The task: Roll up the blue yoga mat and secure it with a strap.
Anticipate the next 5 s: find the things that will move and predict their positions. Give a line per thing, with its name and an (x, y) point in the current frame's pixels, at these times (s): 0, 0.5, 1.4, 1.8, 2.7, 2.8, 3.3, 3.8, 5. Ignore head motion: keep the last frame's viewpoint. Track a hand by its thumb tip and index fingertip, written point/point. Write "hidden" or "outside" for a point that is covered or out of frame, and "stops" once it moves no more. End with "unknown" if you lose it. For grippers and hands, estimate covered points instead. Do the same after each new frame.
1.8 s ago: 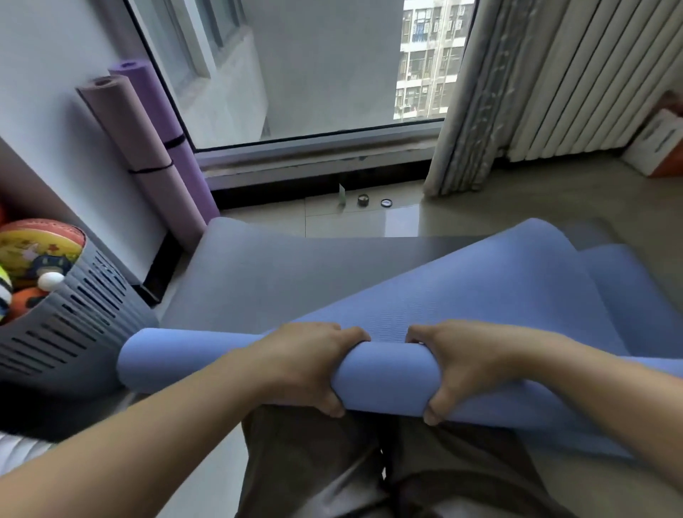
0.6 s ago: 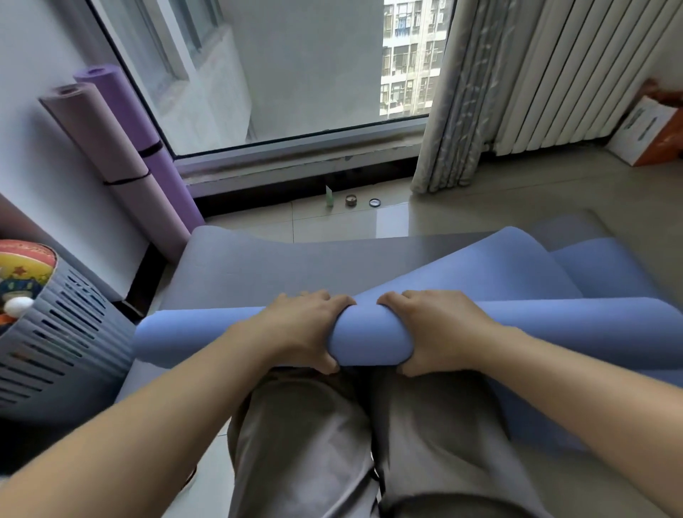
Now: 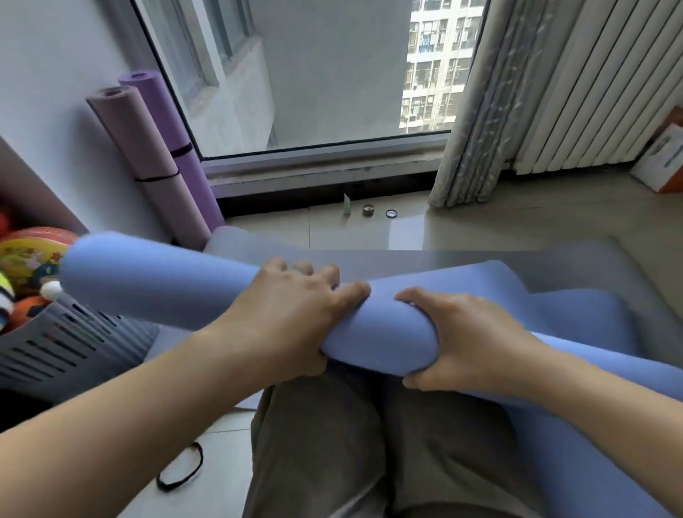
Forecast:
blue yoga mat: (384, 333) (378, 389) (381, 312) (391, 419) (378, 369) (376, 368) (388, 392) (386, 406) (393, 421)
left hand: (329, 339)/(373, 281) (319, 429)/(351, 369) (344, 334)/(372, 247) (343, 463)/(384, 382) (333, 432)/(349, 333) (341, 416)/(359, 327) (358, 429)/(391, 334) (358, 435)/(377, 362) (339, 450)/(373, 363)
right hand: (401, 378)/(384, 299) (390, 450)/(362, 344) (403, 347)/(378, 272) (410, 485)/(379, 388) (387, 418)/(363, 316) (392, 418)/(369, 326) (408, 446)/(384, 354) (403, 480)/(366, 353) (406, 490)/(372, 381)

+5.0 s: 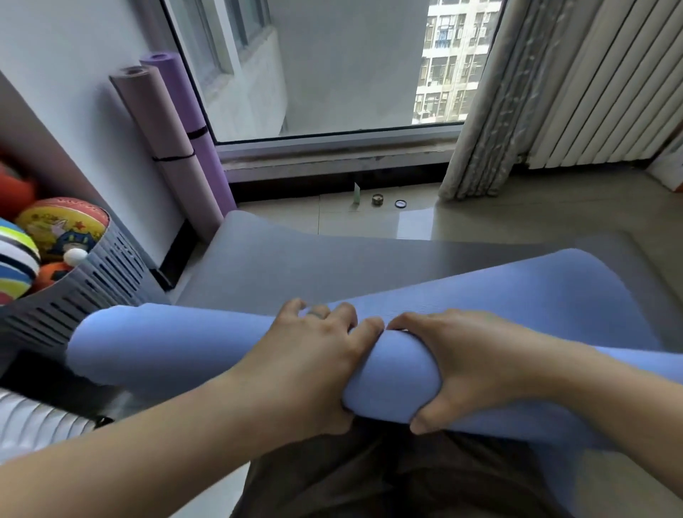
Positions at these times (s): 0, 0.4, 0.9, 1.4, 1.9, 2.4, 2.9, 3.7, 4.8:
blue yoga mat: (397, 372) (383, 357) (382, 324) (394, 290) (392, 346) (396, 317) (385, 306) (390, 358) (399, 293)
left hand: (345, 396)/(381, 320) (352, 379)/(370, 329) (349, 348)/(357, 274) (367, 323)/(375, 252) (358, 373)/(367, 328) (381, 306)/(372, 275) (364, 339)/(376, 262) (363, 382)/(373, 339) (362, 322)/(378, 262)
right hand: (408, 430)/(379, 337) (391, 414)/(368, 307) (381, 347)/(366, 270) (405, 329)/(378, 249) (401, 376)/(379, 288) (404, 336)/(380, 281) (398, 342)/(383, 267) (400, 397)/(373, 315) (410, 327)/(405, 258)

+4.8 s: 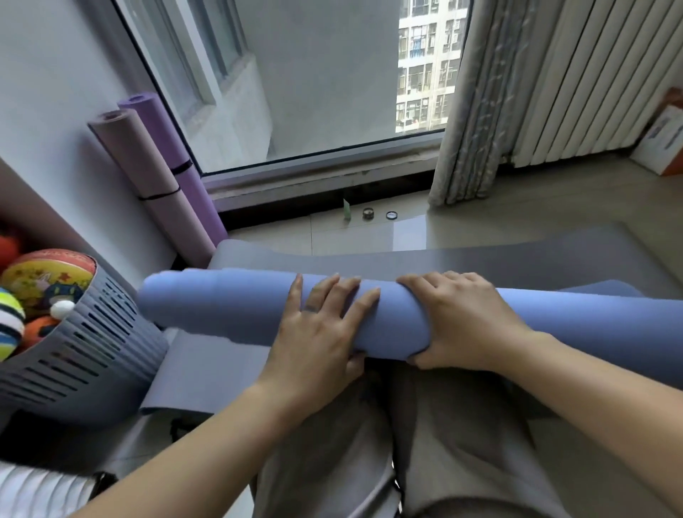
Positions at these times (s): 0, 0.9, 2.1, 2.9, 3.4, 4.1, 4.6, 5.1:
blue yoga mat: (393, 320) (395, 115) (357, 358) (369, 327) (362, 251) (358, 337) (366, 325) (363, 386)
left hand: (357, 355)/(367, 290) (354, 75)/(365, 92) (336, 395)/(338, 306) (352, 381)/(347, 289) (329, 284)/(333, 193) (330, 357)/(343, 294) (347, 354)/(351, 267) (339, 428)/(349, 319)
right hand: (408, 356)/(395, 283) (390, 136)/(412, 42) (385, 400)/(355, 319) (385, 345)/(352, 289) (386, 289)/(358, 206) (380, 376)/(344, 296) (383, 365)/(359, 287) (385, 437)/(358, 342)

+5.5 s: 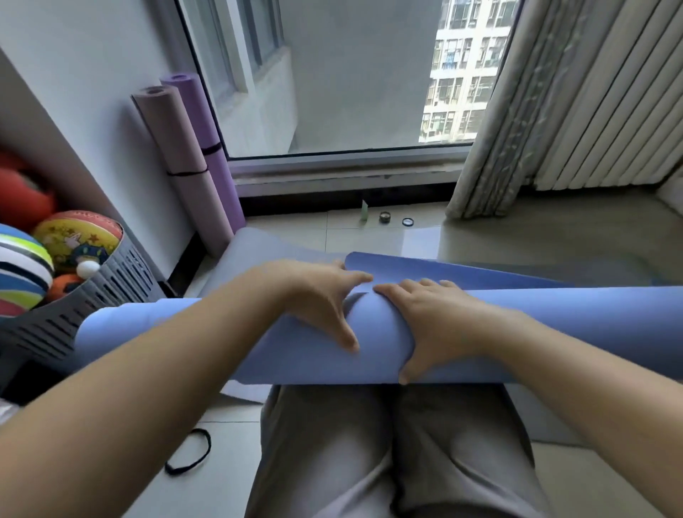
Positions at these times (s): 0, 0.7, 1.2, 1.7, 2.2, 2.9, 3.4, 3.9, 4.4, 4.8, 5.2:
blue yoga mat: (381, 335) (395, 302) (387, 374) (386, 336) (386, 352) (396, 336) (401, 309) (419, 289) (468, 117) (404, 151) (378, 152)
left hand: (359, 346)/(375, 276) (382, 324)/(377, 262) (372, 416)/(374, 326) (368, 368)/(377, 286) (355, 391)/(382, 286) (370, 368)/(386, 286) (397, 346)/(395, 258) (390, 307)/(384, 261) (412, 182)/(387, 158) (365, 180)/(360, 198) (336, 169)/(348, 196)
right hand: (398, 381)/(371, 291) (409, 342)/(396, 255) (409, 426)/(386, 317) (383, 331)/(375, 280) (403, 392)/(379, 309) (396, 374)/(382, 282) (399, 341)/(387, 253) (476, 266)/(475, 282) (419, 145)/(439, 158) (377, 227)/(415, 201) (415, 157)/(391, 203)

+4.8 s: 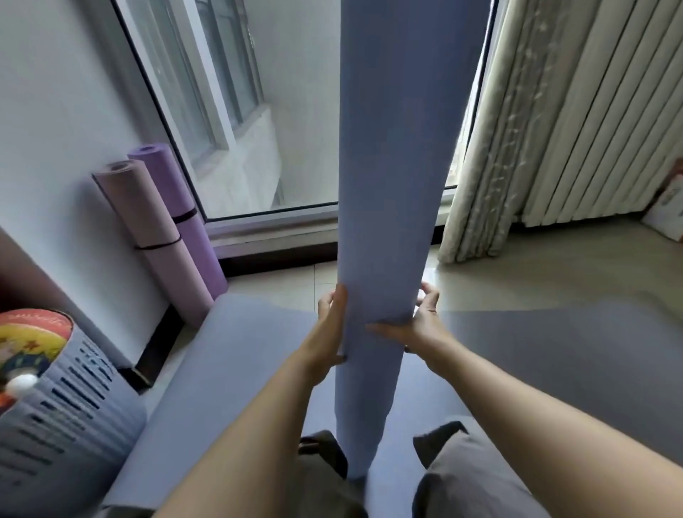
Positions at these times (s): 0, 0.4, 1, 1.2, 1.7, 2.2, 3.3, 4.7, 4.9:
blue yoga mat: (388, 230) (359, 231) (347, 223) (351, 229) (354, 249) (331, 245) (305, 236) (330, 296) (332, 303)
left hand: (346, 272)/(343, 283) (311, 256)/(330, 278) (278, 171)/(323, 246) (295, 164)/(314, 218) (227, 37)/(302, 187) outside/(302, 179) (233, 34)/(284, 152) (296, 172)/(303, 252) (301, 229)/(311, 290)
right hand: (366, 320)/(407, 281) (403, 241)/(380, 283) (424, 187)/(383, 255) (404, 174)/(384, 252) (433, 68)/(371, 186) (406, 58)/(348, 155) outside/(313, 144) (379, 94)/(330, 215) (380, 145)/(325, 236)

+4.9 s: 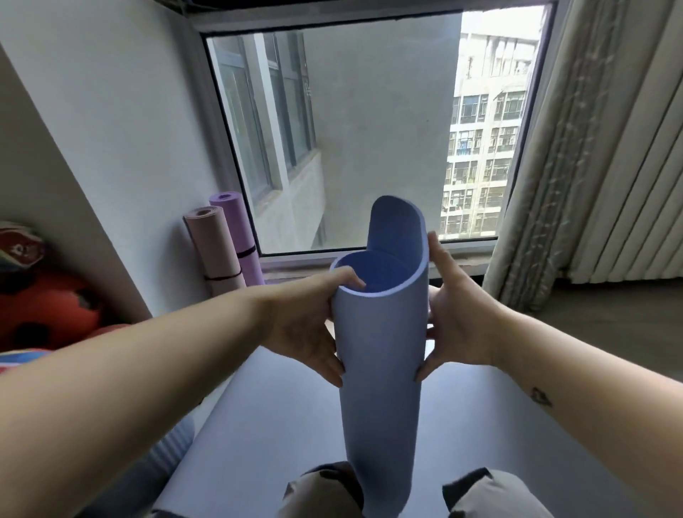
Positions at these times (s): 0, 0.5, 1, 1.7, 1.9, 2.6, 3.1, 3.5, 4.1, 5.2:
blue yoga mat: (382, 352) (375, 388) (379, 399) (392, 407) (384, 409) (391, 418) (404, 431) (411, 418) (432, 396) (340, 401)
left hand: (363, 294)/(365, 339) (364, 347)/(360, 368) (377, 361)/(342, 336) (386, 351)/(370, 374) (371, 363)/(359, 378) (387, 394)/(371, 390) (393, 388)/(380, 391) (398, 378)/(386, 374) (389, 352)/(384, 369) (264, 427)/(267, 437)
right hand: (427, 239)/(377, 295) (413, 297)/(369, 340) (410, 313)/(386, 341) (406, 316)/(388, 349) (394, 322)/(375, 355) (382, 331)/(382, 349) (390, 384)/(372, 356) (400, 363)/(371, 343) (396, 410)/(390, 356) (303, 440)/(298, 417)

